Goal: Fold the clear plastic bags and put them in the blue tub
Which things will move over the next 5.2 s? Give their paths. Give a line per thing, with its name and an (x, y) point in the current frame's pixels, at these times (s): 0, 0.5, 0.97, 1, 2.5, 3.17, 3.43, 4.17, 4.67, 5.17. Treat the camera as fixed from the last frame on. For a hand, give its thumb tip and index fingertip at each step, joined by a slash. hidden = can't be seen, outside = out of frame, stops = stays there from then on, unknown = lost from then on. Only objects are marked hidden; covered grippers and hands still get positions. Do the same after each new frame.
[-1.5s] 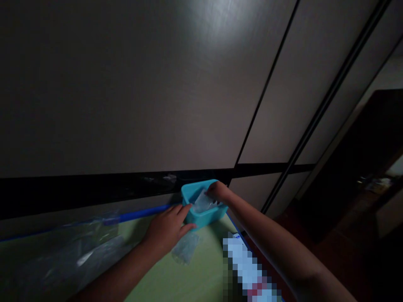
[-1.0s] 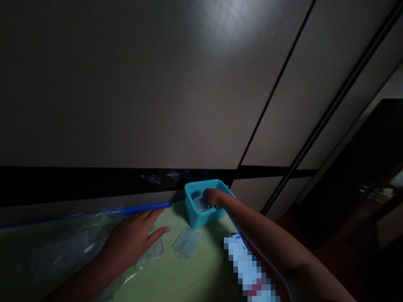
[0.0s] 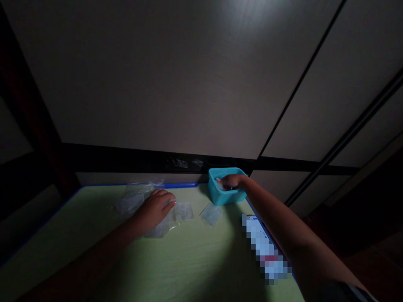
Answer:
small whitish plastic packet: (221, 183) (221, 182) hidden hidden (239, 171) (235, 184) stops
small translucent plastic packet: (211, 214) (211, 214) (213, 215) (213, 215) (223, 188) (225, 186) (225, 186) hidden hidden (222, 190)
left hand: (174, 202)/(176, 203) (180, 197)/(180, 200) (211, 207)/(204, 206) (212, 208)/(205, 205) (229, 191)/(227, 186) (228, 198)/(222, 191) (227, 201)/(220, 193) (240, 196)/(227, 194) (186, 182)/(182, 186) (146, 225)/(143, 229)

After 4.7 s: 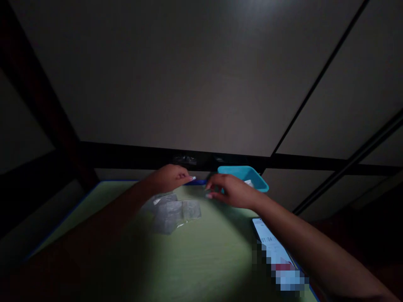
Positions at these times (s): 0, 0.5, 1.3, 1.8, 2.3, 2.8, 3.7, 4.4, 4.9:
clear plastic glove: (175, 216) (173, 218) (168, 273) (172, 279) (174, 292) outside (175, 258) (180, 292) outside
left hand: (193, 180)/(189, 184) (153, 222)/(150, 225) (167, 272)/(162, 272) (163, 268)/(150, 290) (169, 274)/(173, 269) (164, 277)/(163, 272) (150, 253)/(162, 255) (156, 252)/(159, 262) (161, 259)/(173, 269)
right hand: (209, 197)/(205, 191) (189, 205)/(190, 200) (188, 257)/(186, 254) (191, 253)/(194, 268) (199, 249)/(195, 250) outside/(160, 298) (218, 223)/(222, 213) (196, 263)/(192, 234) (211, 231)/(210, 236)

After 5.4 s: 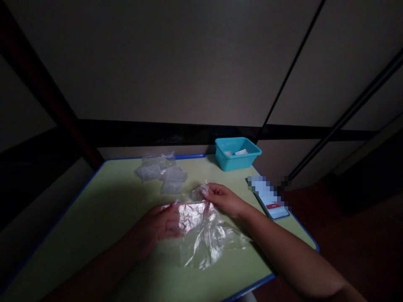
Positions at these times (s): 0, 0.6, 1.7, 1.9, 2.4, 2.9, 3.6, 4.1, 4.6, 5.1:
clear plastic glove: (200, 232) (191, 221) (190, 226) (190, 226) (191, 227) (194, 233) (194, 236) (189, 236) (191, 237) (195, 239)
left hand: (183, 200)/(186, 206) (166, 197)/(166, 195) (183, 257)/(190, 207) (182, 260)/(190, 206) (187, 240)/(190, 203) (184, 255)/(186, 204) (186, 264)/(190, 208) (173, 207)/(169, 198) (173, 210)/(173, 199) (185, 230)/(187, 213)
right hand: (204, 194)/(203, 197) (213, 191)/(217, 189) (200, 226)/(189, 208) (203, 231)/(204, 237) (197, 240)/(189, 200) (210, 245)/(197, 196) (214, 254)/(197, 201) (200, 223)/(196, 194) (200, 227)/(194, 195) (201, 228)/(202, 182)

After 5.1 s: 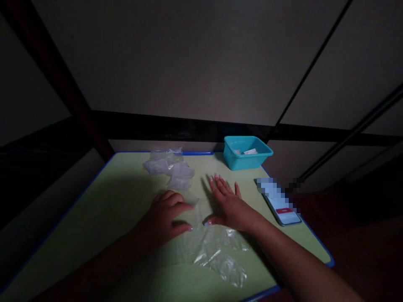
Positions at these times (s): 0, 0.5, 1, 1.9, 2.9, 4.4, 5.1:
clear plastic glove: (200, 237) (204, 237) (201, 228) (203, 227) (203, 227) (186, 230) (194, 225)
left hand: (190, 228)/(193, 211) (193, 238)/(199, 209) (190, 242)/(198, 204) (196, 275)/(210, 248) (197, 263)/(193, 239) (169, 193)/(170, 178) (179, 204)/(182, 186)
right hand: (207, 227)/(209, 180) (216, 210)/(215, 175) (236, 271)/(223, 255) (218, 248)/(220, 247) (215, 214)/(207, 209) (200, 252)/(186, 216) outside/(199, 254)

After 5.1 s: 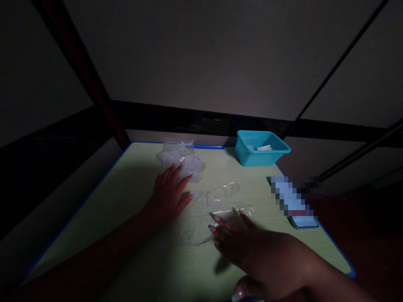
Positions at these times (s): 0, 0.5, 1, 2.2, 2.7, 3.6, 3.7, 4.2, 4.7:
clear plastic glove: (205, 216) (203, 210) (198, 203) (205, 208) (202, 208) (196, 205) (196, 205) (202, 205) (207, 205)
left hand: (190, 195)/(193, 177) (196, 202)/(203, 198) (181, 175)/(185, 187) (189, 200)/(184, 202) (186, 195)/(179, 197) (175, 188)/(171, 191) (175, 188)/(171, 190) (194, 210)/(203, 198) (194, 214)/(208, 201)
right hand: outside/(209, 245) (232, 260)/(211, 239) (223, 206)/(212, 212) (221, 203)/(216, 211) (213, 204)/(215, 203) (218, 202)/(211, 201) stops

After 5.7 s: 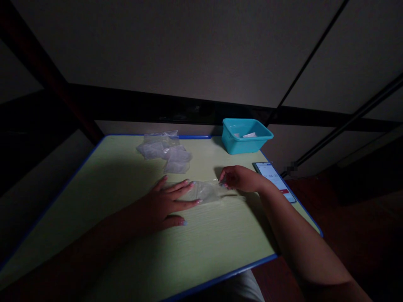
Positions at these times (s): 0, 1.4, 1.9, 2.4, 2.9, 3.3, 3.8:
clear plastic glove: (205, 192) (207, 190) (206, 189) (207, 190) (206, 190) (207, 190) (211, 182)
right hand: (226, 187)/(220, 183) (243, 198)/(240, 199) (240, 191)/(237, 195) (246, 180)/(238, 179) (243, 190)/(238, 192) (245, 191)/(242, 196) (190, 210)/(186, 183)

